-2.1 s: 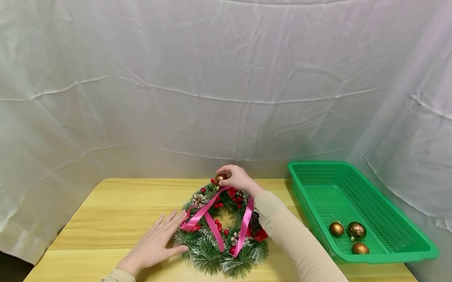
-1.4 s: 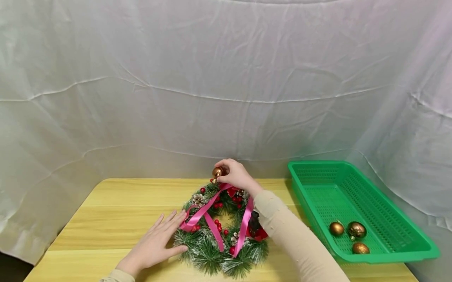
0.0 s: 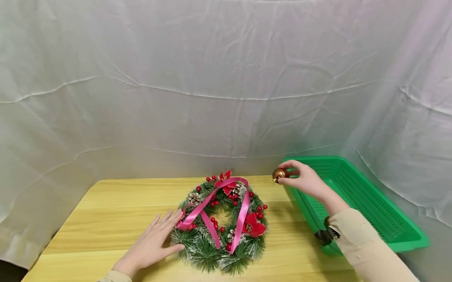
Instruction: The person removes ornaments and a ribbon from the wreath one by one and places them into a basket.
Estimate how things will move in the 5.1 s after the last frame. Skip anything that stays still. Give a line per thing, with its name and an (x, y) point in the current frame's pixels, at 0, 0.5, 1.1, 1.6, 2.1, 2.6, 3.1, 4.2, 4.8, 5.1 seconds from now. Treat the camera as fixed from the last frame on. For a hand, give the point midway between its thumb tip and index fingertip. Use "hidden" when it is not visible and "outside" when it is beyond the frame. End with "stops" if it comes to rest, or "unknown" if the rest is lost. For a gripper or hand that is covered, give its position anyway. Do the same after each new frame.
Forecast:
shiny bronze ball ornament: (280, 175) (313, 185) (329, 205) (351, 211) (347, 219) (345, 222) (342, 240) stops
right hand: (280, 173) (313, 183) (329, 201) (351, 207) (348, 217) (344, 219) (342, 215) (271, 194) (246, 192) (242, 196)

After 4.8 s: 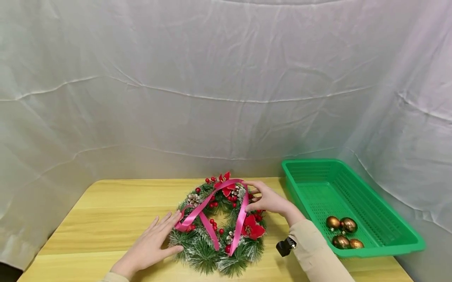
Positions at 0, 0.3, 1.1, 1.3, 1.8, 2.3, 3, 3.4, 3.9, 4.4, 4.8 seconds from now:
pink satin ribbon: (215, 208) (215, 207) (215, 207) (214, 208) (208, 215) (203, 216) (204, 217) (203, 214) (213, 207) (232, 196) (267, 187)
right hand: (245, 194) (241, 197) (239, 193) (235, 196) (214, 212) (205, 222) (205, 222) (206, 218) (218, 207) (250, 189) (278, 179)

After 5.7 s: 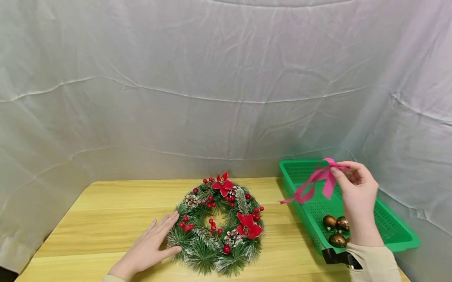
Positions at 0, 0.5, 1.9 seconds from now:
pink satin ribbon: (320, 179) (342, 189) (310, 218)
right hand: (335, 166) (356, 174) (314, 208)

